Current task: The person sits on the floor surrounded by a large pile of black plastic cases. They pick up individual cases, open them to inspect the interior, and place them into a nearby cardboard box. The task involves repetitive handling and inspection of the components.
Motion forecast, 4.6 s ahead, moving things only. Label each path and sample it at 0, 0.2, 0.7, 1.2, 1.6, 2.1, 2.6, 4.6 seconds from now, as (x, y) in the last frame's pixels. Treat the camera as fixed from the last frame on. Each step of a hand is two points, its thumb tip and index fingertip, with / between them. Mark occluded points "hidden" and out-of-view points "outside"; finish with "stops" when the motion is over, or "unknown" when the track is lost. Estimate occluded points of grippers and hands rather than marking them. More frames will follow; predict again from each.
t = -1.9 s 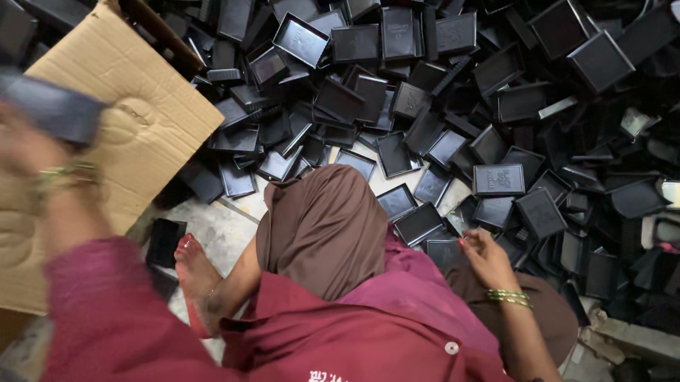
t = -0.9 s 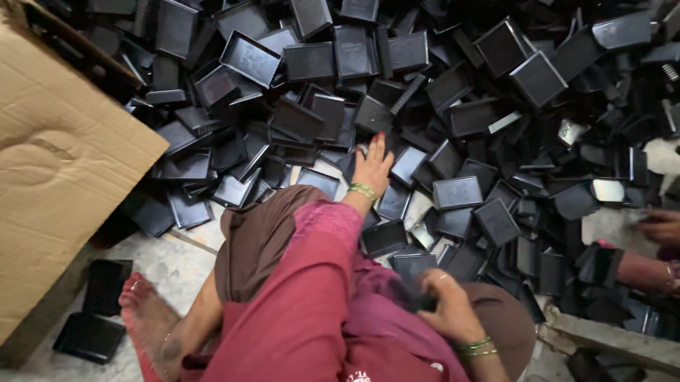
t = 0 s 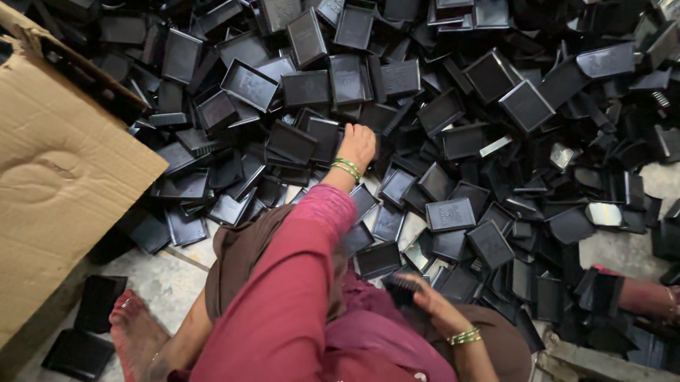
black ribbed case half: (402, 289) (417, 282) (378, 229) (348, 204) (367, 181) (396, 189) (396, 188) (323, 171)
black plastic case half: (368, 142) (360, 146) (367, 226) hidden hidden hidden hidden hidden
left hand: (371, 140)/(371, 126) (363, 161)/(349, 145) (369, 226)/(365, 207) (342, 201)/(349, 197) (360, 172)/(363, 171) (389, 179)/(386, 180) (391, 184)/(390, 173) (309, 177)/(308, 165)
right hand: (417, 296)/(399, 278) (437, 267)/(411, 257) (395, 215)/(381, 197) (387, 227)/(396, 194) (369, 203)/(366, 169) (401, 163)/(417, 157) (405, 169)/(409, 163) (381, 215)/(379, 208)

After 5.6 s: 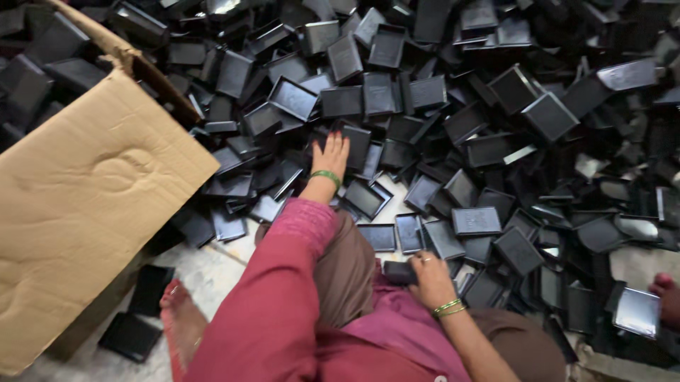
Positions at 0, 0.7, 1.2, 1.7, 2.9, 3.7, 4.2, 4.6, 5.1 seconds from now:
black plastic case half: (399, 273) (423, 238) (419, 251) (414, 250) (412, 257) (404, 245) (416, 245) (413, 247) (409, 258)
black ribbed case half: (324, 143) (314, 187) (402, 245) (381, 256) (408, 255) (401, 245) (412, 245) (406, 246) (401, 257)
left hand: (347, 152)/(351, 130) (320, 179)/(304, 179) (409, 239)/(397, 226) (368, 220)/(375, 222) (402, 232)/(403, 231) (389, 223)/(393, 230) (398, 249)/(398, 231) (400, 266)/(398, 228) (397, 291)/(399, 224)
right hand: (411, 285)/(410, 260) (412, 249)/(418, 231) (439, 247)/(417, 224) (408, 252)/(413, 225) (446, 244)/(416, 236) (414, 251)/(407, 233) (410, 261)/(418, 229) (398, 283)/(422, 229) (398, 304)/(420, 231)

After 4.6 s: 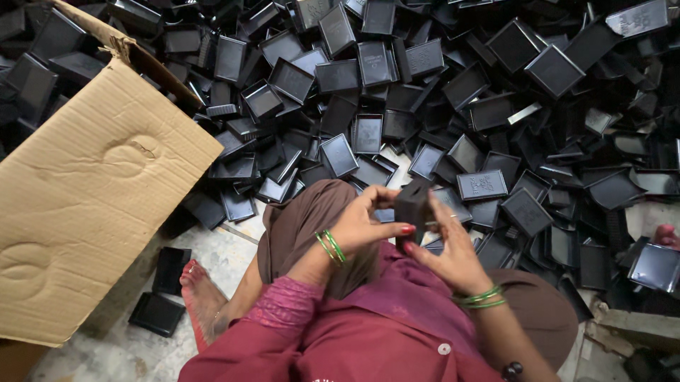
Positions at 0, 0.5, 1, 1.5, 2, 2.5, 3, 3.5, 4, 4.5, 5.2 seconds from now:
black plastic case half: (416, 212) (412, 222) (423, 242) (436, 227) (428, 217) (425, 225) (428, 221) (428, 219) (433, 215) (432, 219) (425, 223)
black ribbed case half: (409, 211) (404, 221) (406, 235) (403, 218) (414, 219) (419, 224) (422, 220) (419, 215) (426, 209) (420, 212) (414, 217)
left hand: (405, 232)/(402, 196) (403, 256)/(403, 192) (401, 270)/(412, 207) (405, 253)/(407, 190) (419, 257)/(417, 189) (422, 264)/(419, 193) (423, 258)/(423, 187) (421, 255)/(424, 187) (425, 243)/(420, 186) (427, 240)/(421, 190) (414, 242)/(412, 196)
right hand: (405, 250)/(427, 196) (404, 268)/(422, 196) (415, 283)/(429, 225) (419, 263)/(449, 196) (416, 260)/(438, 184) (425, 264)/(436, 197) (422, 264)/(437, 193) (416, 266)/(434, 190) (416, 254)/(442, 191) (412, 250)/(439, 188) (410, 262)/(440, 191)

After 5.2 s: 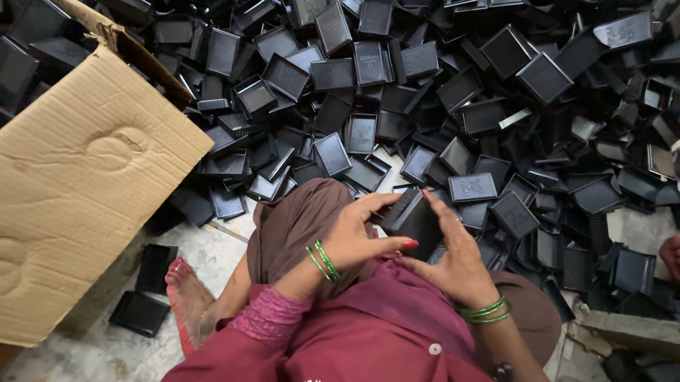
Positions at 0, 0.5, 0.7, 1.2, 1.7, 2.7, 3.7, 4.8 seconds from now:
black plastic case half: (418, 224) (422, 212) (422, 222) (361, 203) hidden hidden hidden hidden
black ribbed case half: (407, 218) (419, 210) (419, 220) (359, 202) hidden hidden hidden hidden
black plastic case half: (363, 174) (363, 174) (363, 174) (363, 174) (363, 174) (378, 173) (336, 197) (361, 201)
black plastic case half: hidden hidden hidden hidden hidden hidden (456, 178) (366, 204)
left hand: (406, 242)/(405, 197) (415, 219)/(407, 203) (411, 226)/(403, 215) (357, 219)/(344, 213) outside (375, 187)/(369, 157) (352, 213)/(337, 191) (350, 192)/(367, 189)
right hand: (401, 262)/(432, 192) (438, 210)/(436, 206) (436, 211)/(429, 213) (427, 210)/(416, 217) (387, 222)/(393, 196) (382, 242)/(391, 217) (442, 175)/(445, 171) (365, 215)/(371, 180)

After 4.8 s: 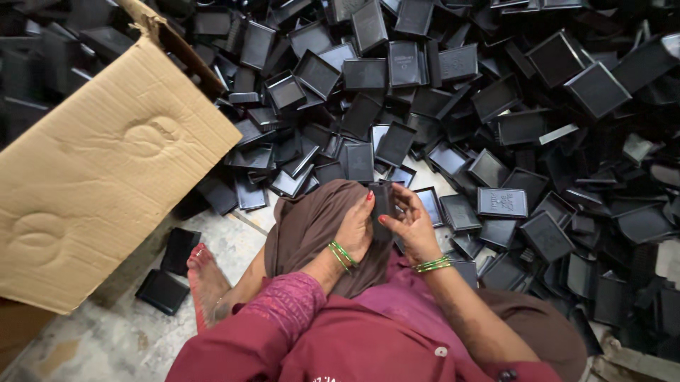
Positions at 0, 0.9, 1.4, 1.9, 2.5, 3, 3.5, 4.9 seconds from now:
black plastic case half: (386, 209) (390, 214) (392, 219) (396, 220) (394, 214) (405, 210) (398, 213) (424, 207)
left hand: (370, 195)/(388, 194) (371, 198)/(392, 195) (371, 199)/(388, 196) (376, 202)/(385, 199) (376, 202)/(384, 201) (382, 206)/(388, 202) (382, 207)/(385, 193) (350, 189)/(377, 192)
right hand: (383, 220)/(393, 184) (383, 227)/(396, 187) (383, 228)/(397, 185) (389, 231)/(398, 185) (385, 230)/(398, 186) (396, 223)/(412, 183) (387, 227)/(406, 187) (396, 234)/(402, 207)

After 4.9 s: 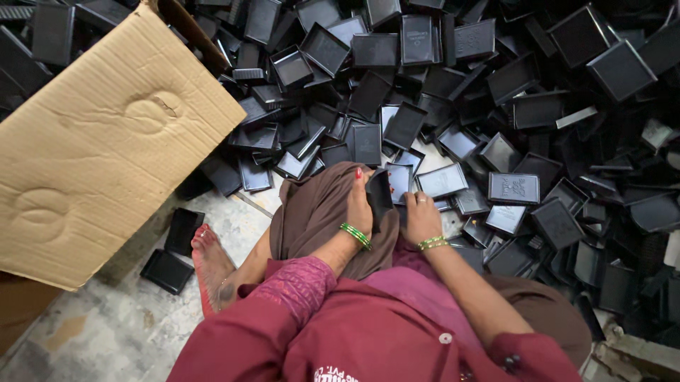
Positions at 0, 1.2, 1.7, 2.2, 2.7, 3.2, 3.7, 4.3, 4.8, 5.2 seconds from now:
black plastic case half: (379, 193) (381, 198) (384, 196) (391, 199) (407, 197) (160, 95) (12, 60) hidden hidden hidden
black ribbed case half: (405, 215) (398, 193) (391, 195) (395, 199) (412, 197) (164, 96) (16, 61) hidden hidden hidden
black plastic case half: hidden hidden hidden hidden hidden hidden (442, 189) (423, 254) (465, 207) (446, 236)
black plastic case half: (404, 125) (404, 125) (404, 125) (404, 125) (404, 125) (404, 125) (404, 125) (402, 124) (414, 204) (412, 222)
left hand: (356, 172)/(383, 176) (358, 168)/(397, 179) (354, 169)/(392, 176) (372, 174)/(395, 180) (394, 189)/(402, 175) (139, 93)/(124, 79) outside (419, 148)/(397, 107) (404, 227)/(409, 175) (415, 249)/(411, 174)
right hand: (400, 218)/(407, 191) (389, 205)/(411, 172) (378, 211)/(400, 173) (381, 214)/(396, 175) (429, 187)/(413, 176) (440, 194)/(439, 161) (432, 201)/(445, 181) (415, 261)/(420, 243) (466, 214)/(474, 192) (424, 257)/(440, 211)

